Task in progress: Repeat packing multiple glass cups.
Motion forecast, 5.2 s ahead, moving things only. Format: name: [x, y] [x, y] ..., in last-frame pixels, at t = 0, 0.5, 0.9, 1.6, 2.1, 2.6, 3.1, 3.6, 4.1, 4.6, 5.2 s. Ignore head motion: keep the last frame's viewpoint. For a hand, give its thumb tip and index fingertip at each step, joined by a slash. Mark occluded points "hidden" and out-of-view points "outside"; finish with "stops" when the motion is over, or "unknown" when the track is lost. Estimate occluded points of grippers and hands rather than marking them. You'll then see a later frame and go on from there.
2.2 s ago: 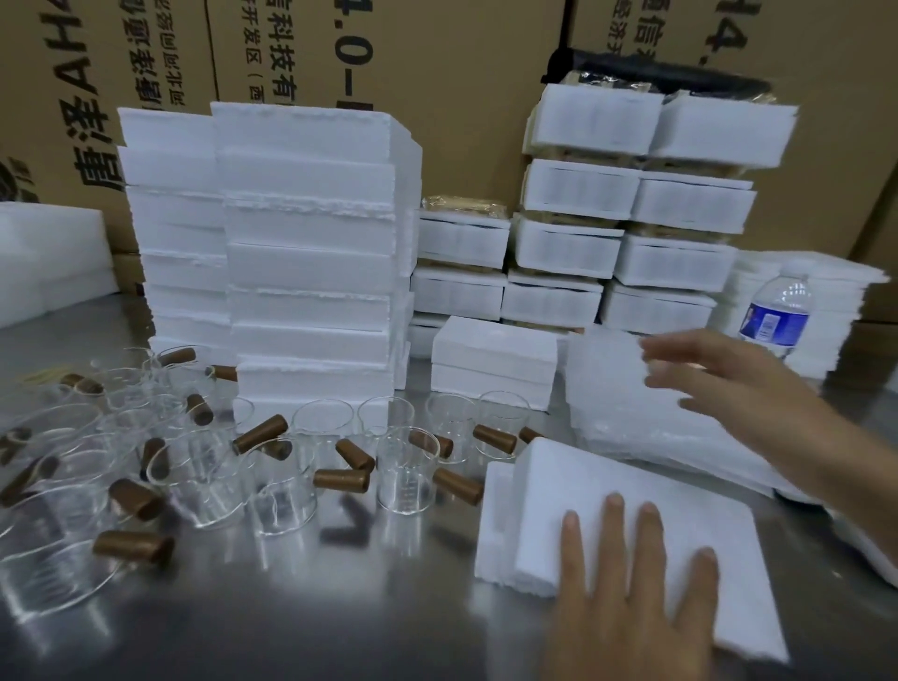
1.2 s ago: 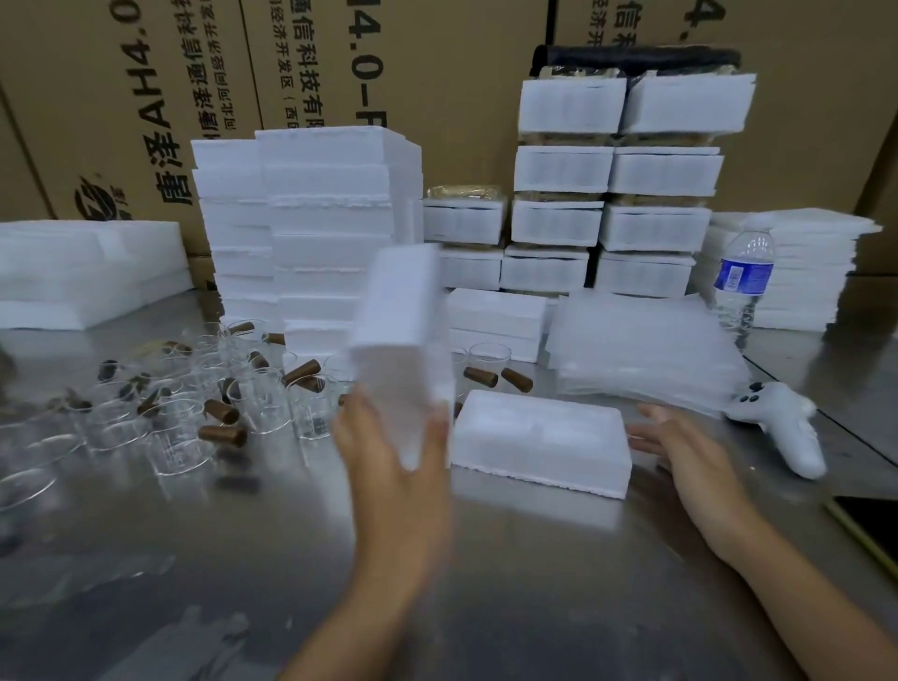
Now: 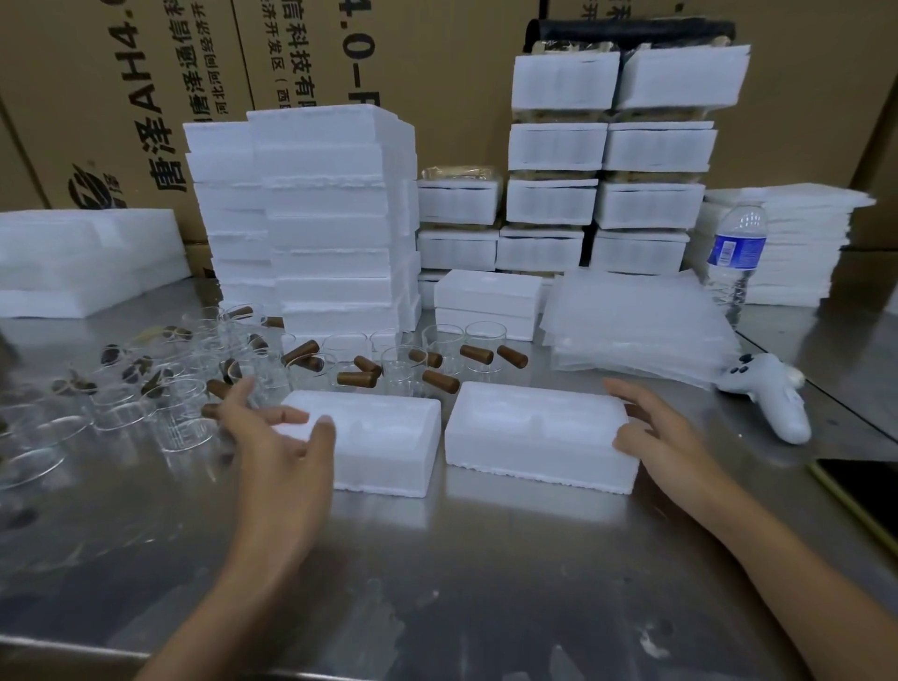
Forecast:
white foam box lid half: [362, 440] [345, 441] [325, 435] stops
white foam box base half: [540, 437] [536, 445] [523, 447] stops
glass cup with wooden handle: [404, 368] [404, 368] [404, 368] [418, 357] [459, 305] [430, 316] [428, 313] [415, 294] [379, 275] [455, 308] [564, 303]
clear bubble wrap bag: [636, 319] [636, 319] [636, 319] [636, 319] [636, 319] [636, 319] [640, 313] [631, 314] [480, 409] [516, 433] [516, 433]
left hand: [321, 412]/[259, 368] [486, 447]/[486, 455] [468, 431]/[469, 451] [464, 420]/[466, 407] [434, 310]/[438, 301] [401, 319]/[422, 319] [393, 315]/[419, 313] [377, 304]/[418, 304] [342, 288]/[392, 287] [436, 310]/[449, 298] [522, 371]/[514, 343]
right hand: [613, 436]/[596, 385] [588, 416]/[586, 375] [452, 365]/[450, 355] [447, 339]/[453, 363] [518, 314]/[506, 350] [574, 311]/[569, 297] [596, 339]/[606, 324] [557, 296]/[563, 302] [405, 439]/[413, 431] [507, 356]/[513, 325] [596, 342]/[583, 340]

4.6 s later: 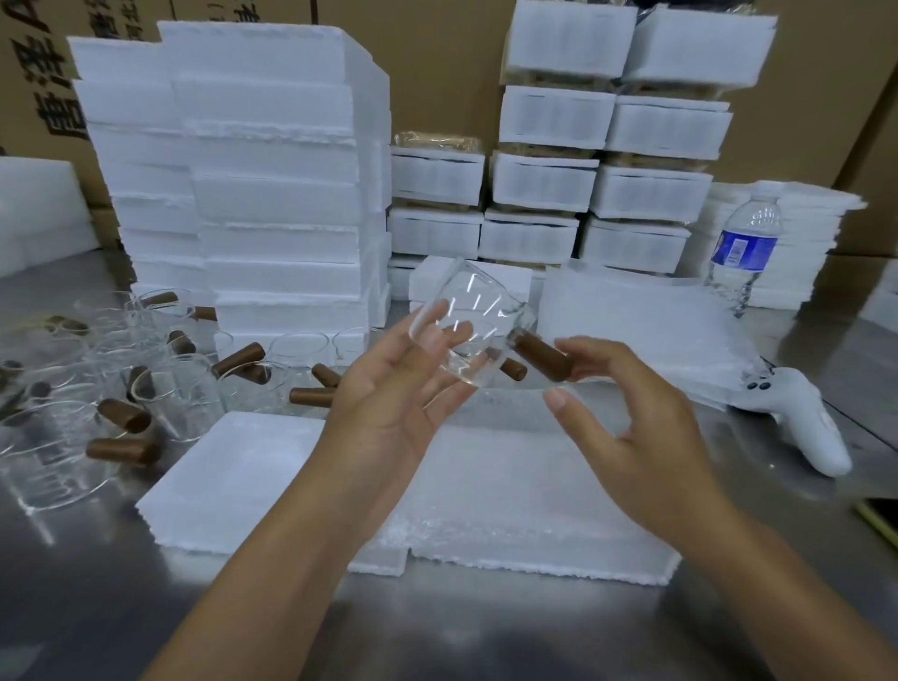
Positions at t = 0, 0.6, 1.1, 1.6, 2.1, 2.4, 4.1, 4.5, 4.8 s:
glass cup with wooden handle: [469, 319] [603, 312] [615, 313] [649, 287] [562, 336] [566, 362] [539, 368] [449, 336] [490, 347]
clear bubble wrap bag: [505, 456] [505, 456] [522, 462] [498, 382] [527, 362] [511, 387] [547, 379] [491, 308] [537, 306]
left hand: [445, 322]/[451, 300] [549, 402]/[538, 363] [554, 419]/[520, 447] [485, 325]/[497, 332] [498, 299]/[524, 302] [568, 344]/[589, 336] [527, 344]/[529, 322] [426, 309]/[446, 300] [470, 321]/[486, 304]
right hand: [541, 389]/[547, 344] [632, 360]/[621, 359] [637, 360]/[629, 355] [653, 344]/[650, 336] [620, 367]/[606, 351] [590, 404]/[596, 421] [567, 419]/[575, 400] [629, 355]/[590, 351] [617, 373]/[599, 371]

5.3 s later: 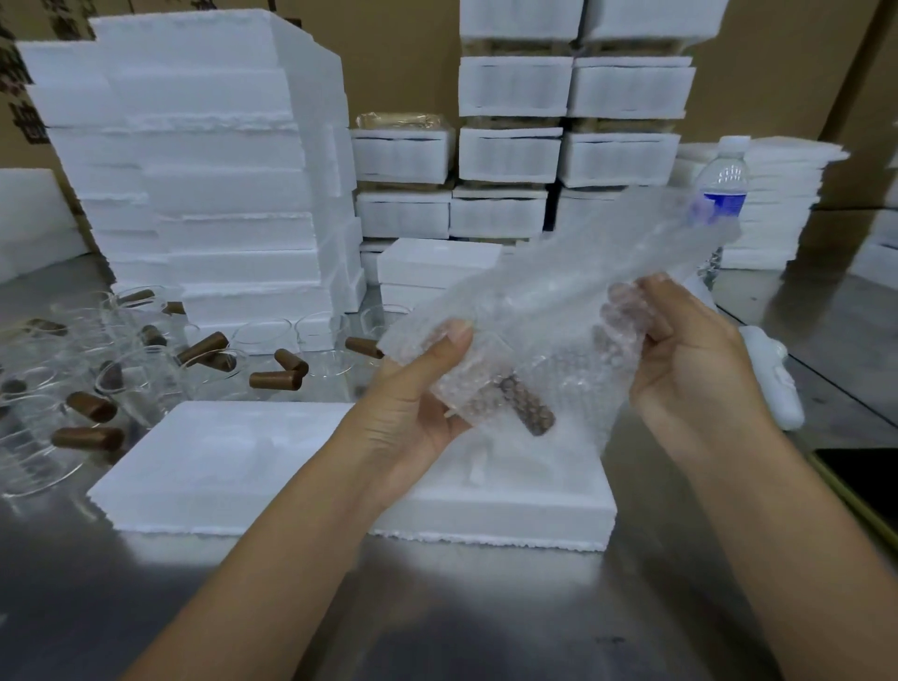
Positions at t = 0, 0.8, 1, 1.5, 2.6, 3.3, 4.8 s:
glass cup with wooden handle: [470, 358] [435, 334] [441, 335] [464, 347] [494, 375] [495, 383] [457, 414]
clear bubble wrap bag: [554, 316] [481, 281] [479, 289] [509, 304] [502, 348] [504, 366] [469, 412]
left hand: [467, 338]/[479, 312] [402, 293]/[435, 292] [424, 299]/[428, 294] [502, 355]/[453, 291] [560, 411]/[511, 330] [552, 418]/[512, 347] [470, 463]/[446, 386]
right hand: [634, 276]/[633, 283] [516, 345]/[503, 339] [527, 330]/[511, 339] [538, 326]/[543, 306] [520, 335]/[517, 325] [533, 324]/[523, 324] [498, 400]/[511, 399]

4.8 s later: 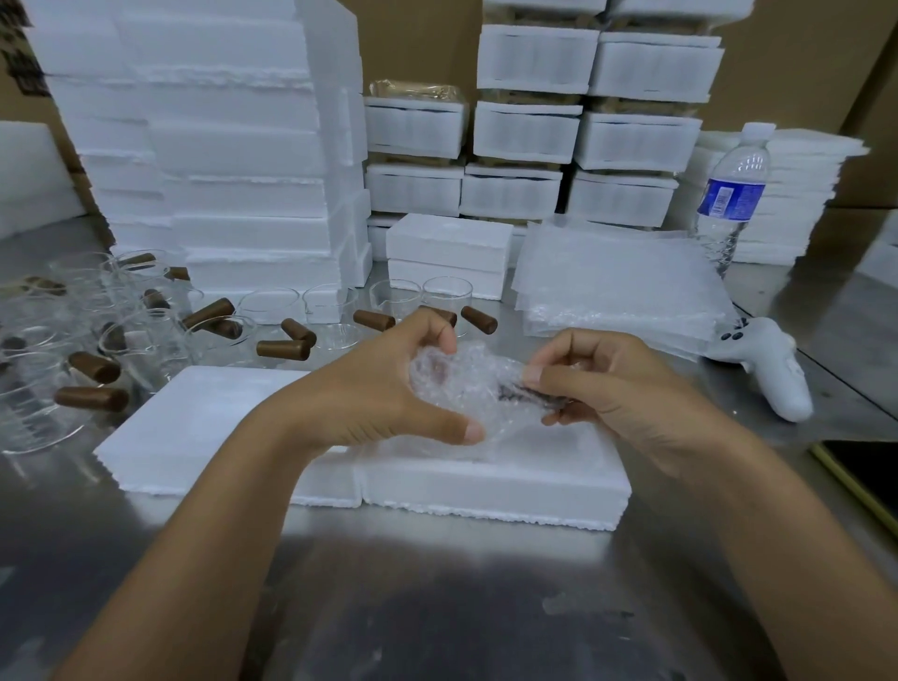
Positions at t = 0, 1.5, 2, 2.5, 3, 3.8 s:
white foam box lid half: [229, 431] [221, 442] hidden [587, 311] [532, 388] [514, 402]
left hand: [488, 436]/[462, 359] [368, 410]/[367, 382] outside [404, 296]/[417, 261] [367, 332]/[396, 325] [395, 348]/[418, 337]
right hand: [515, 376]/[527, 376] [608, 326]/[578, 363] [623, 329]/[597, 354] [700, 299]/[654, 293] [626, 349]/[606, 307] [591, 362]/[571, 388]

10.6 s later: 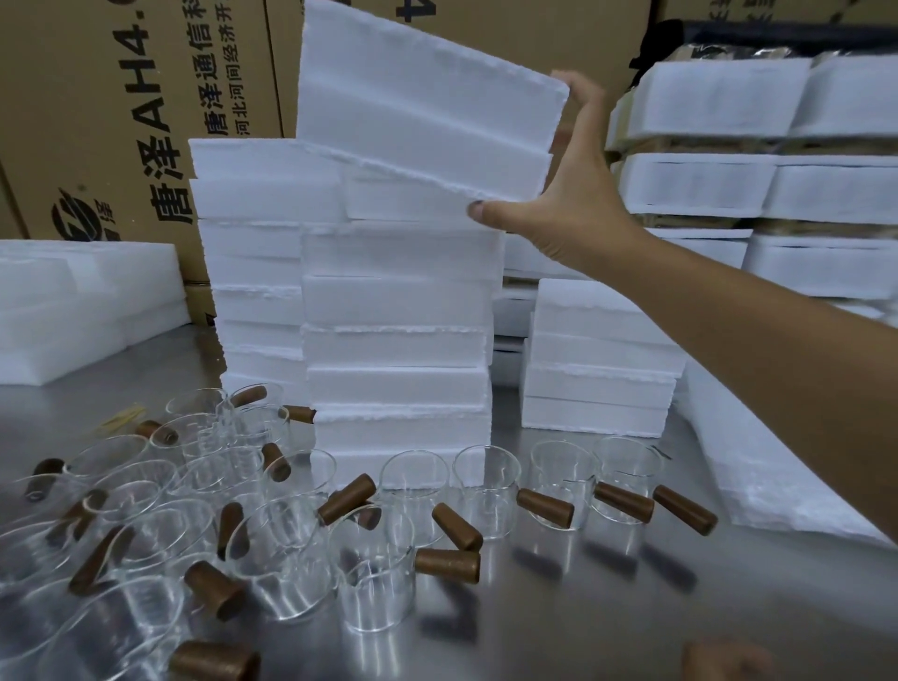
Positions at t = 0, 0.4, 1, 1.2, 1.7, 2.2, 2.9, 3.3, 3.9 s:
glass cup with wooden handle: [626, 476] [626, 476] [626, 476] [626, 476] [626, 476] [626, 476] [626, 476] [633, 476] [708, 464]

